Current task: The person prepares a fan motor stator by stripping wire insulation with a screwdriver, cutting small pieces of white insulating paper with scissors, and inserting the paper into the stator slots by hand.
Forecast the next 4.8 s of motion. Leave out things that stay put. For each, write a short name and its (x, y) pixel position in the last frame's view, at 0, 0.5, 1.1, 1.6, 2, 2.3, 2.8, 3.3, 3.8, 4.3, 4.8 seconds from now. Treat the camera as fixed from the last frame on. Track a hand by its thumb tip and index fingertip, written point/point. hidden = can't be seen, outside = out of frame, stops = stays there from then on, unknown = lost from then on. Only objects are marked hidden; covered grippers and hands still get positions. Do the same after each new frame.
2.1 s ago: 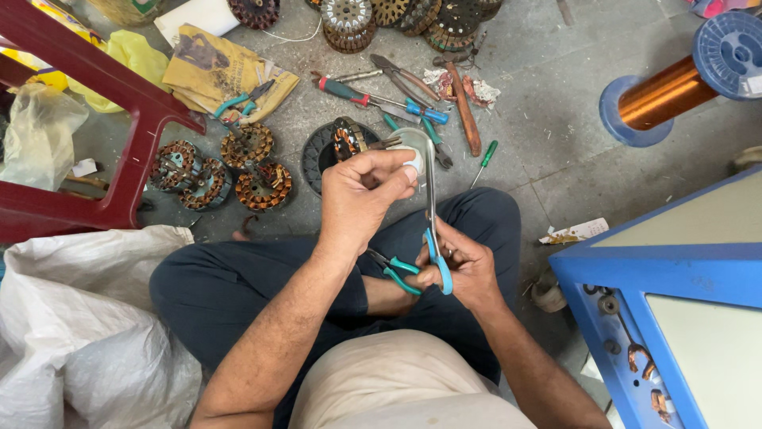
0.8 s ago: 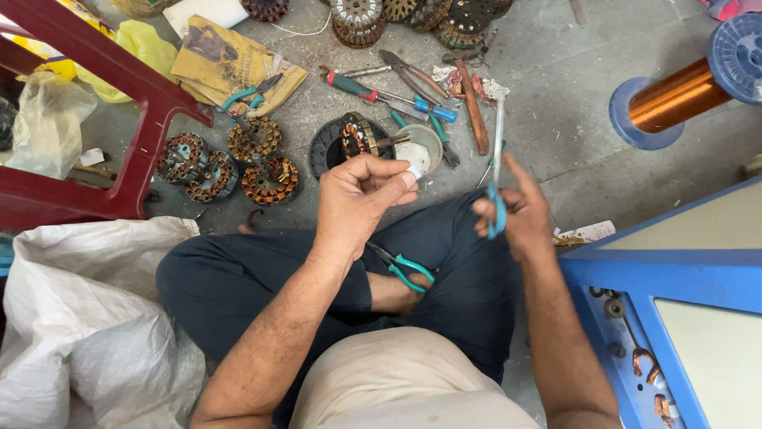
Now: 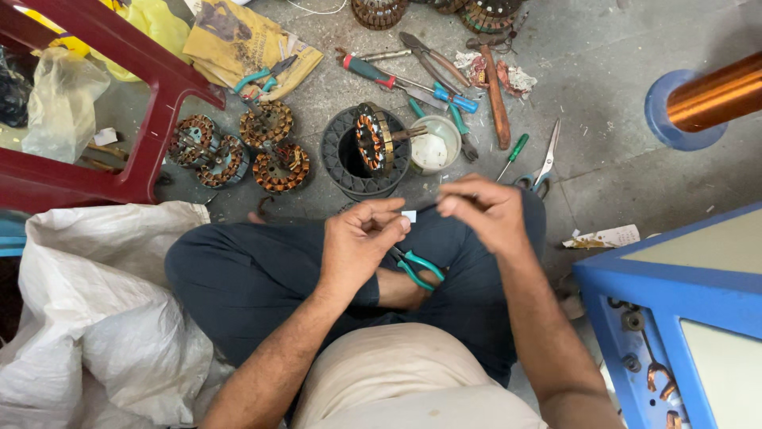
small white insulating paper piece: (408, 217) (415, 233) (408, 238) (409, 239) (412, 236) (407, 236) (413, 234) (421, 160) (388, 152) stops
left hand: (404, 221)/(403, 205) (407, 235)/(409, 226) (403, 243)/(402, 234) (409, 248)/(408, 235) (406, 242)/(408, 233) (404, 240)/(405, 233) (405, 238)/(408, 228) (387, 149)/(387, 105) (368, 162)/(371, 121) (371, 162)/(370, 121) (367, 156)/(371, 126)
right hand: (452, 205)/(447, 193) (420, 232)/(420, 226) (417, 243)/(415, 232) (417, 240)/(414, 228) (417, 238)/(419, 231) (415, 242)/(415, 233) (418, 239)/(418, 228) (427, 171)/(426, 155) (393, 159)/(392, 146) stops

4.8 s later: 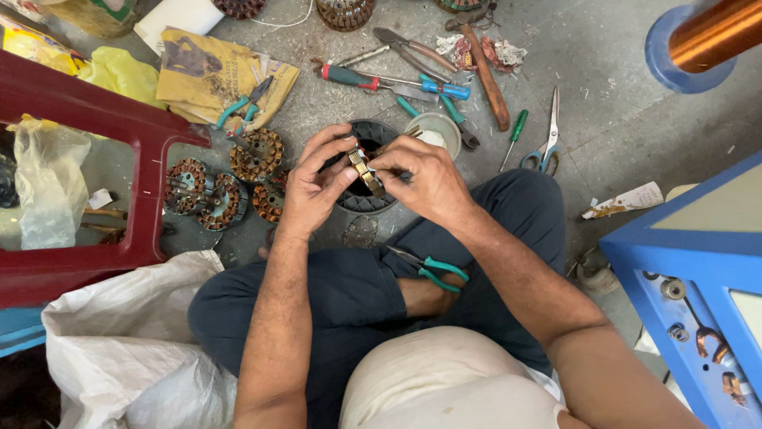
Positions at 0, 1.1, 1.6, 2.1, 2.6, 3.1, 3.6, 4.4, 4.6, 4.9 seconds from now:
left hand: (356, 173)/(353, 142) (361, 175)/(357, 146) (361, 174)/(357, 145) (363, 173)/(359, 144) (362, 172)/(358, 142) (362, 183)/(355, 167) (364, 181)/(360, 168) stops

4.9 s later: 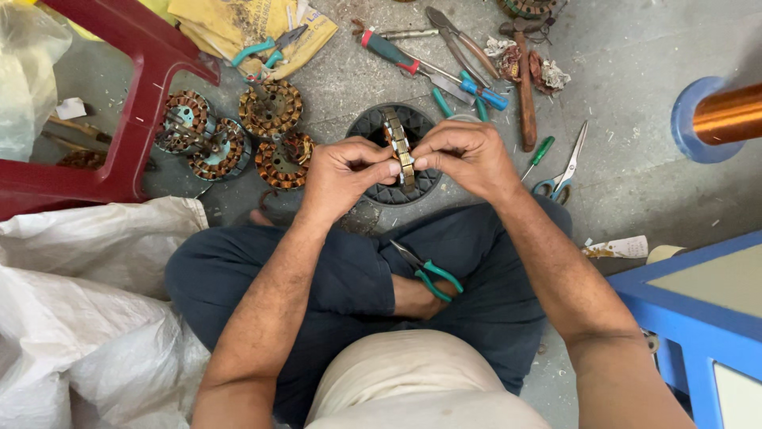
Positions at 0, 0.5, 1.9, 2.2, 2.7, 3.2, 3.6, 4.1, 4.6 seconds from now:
copper-wound fan stator with shaft: (399, 151) (402, 151) (401, 149) (403, 147) (406, 148) (410, 148) (412, 147) (415, 144) (417, 150)
left hand: (393, 165)/(394, 156) (397, 166)/(396, 157) (400, 165)/(399, 156) (400, 162)/(398, 152) (401, 162)/(399, 148) (412, 163)/(405, 144) (413, 164)/(408, 147) (417, 174)/(403, 127) (432, 203)/(424, 110)
right hand: (418, 162)/(418, 152) (419, 164)/(419, 153) (417, 163)/(418, 152) (419, 158)/(420, 148) (428, 160)/(427, 135) (432, 152)/(430, 109) (430, 152)/(433, 112) (433, 152)/(439, 104) (434, 155)/(437, 104)

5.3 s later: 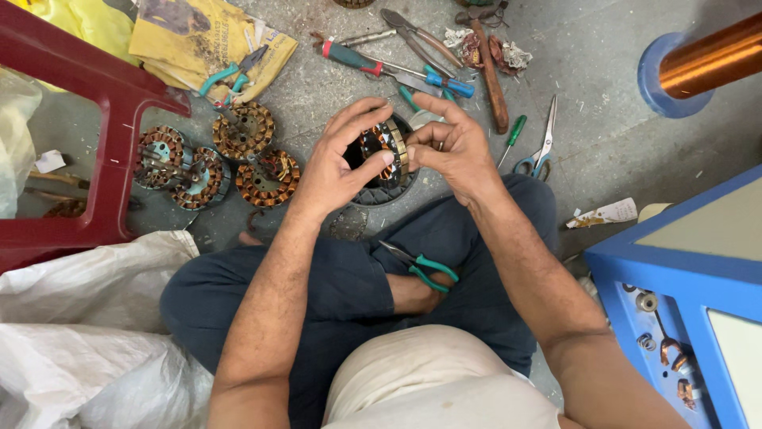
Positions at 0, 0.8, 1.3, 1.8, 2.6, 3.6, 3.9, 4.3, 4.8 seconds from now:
copper-wound fan stator with shaft: (387, 150) (397, 155) (389, 167) (387, 165) (389, 165) (379, 192) stops
small green screwdriver: (512, 138) (512, 122) (512, 111) (447, 178) (397, 211) (457, 149) (426, 188) stops
teal-handled long-nose pliers: (419, 265) (419, 265) (419, 265) (419, 265) (419, 265) (419, 265) (402, 256) (402, 259) (488, 212)
left hand: (390, 159)/(389, 109) (402, 162)/(392, 123) (398, 181)/(398, 138) (401, 178)/(397, 145) (403, 176)/(398, 146) (391, 212)/(376, 180) (392, 212)/(383, 181) (391, 215)/(385, 185) (393, 212)/(388, 185)
right hand: (410, 152)/(416, 99) (491, 124)/(503, 115) (500, 128)/(524, 102) (431, 174)/(453, 158) (413, 175)/(430, 171) (471, 165)/(473, 148) (409, 281)/(413, 262) (414, 277)/(419, 269) (478, 235)/(513, 223)

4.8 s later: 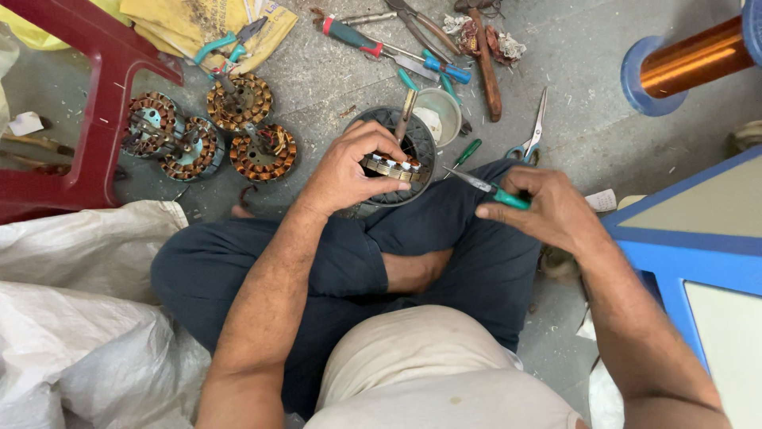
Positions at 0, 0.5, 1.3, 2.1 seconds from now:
teal-handled long-nose pliers: (493, 192) (459, 148) (447, 130) (436, 127)
right hand: (484, 214)/(517, 204) (462, 171)/(475, 148) (461, 153)/(473, 119) (455, 146)/(481, 111)

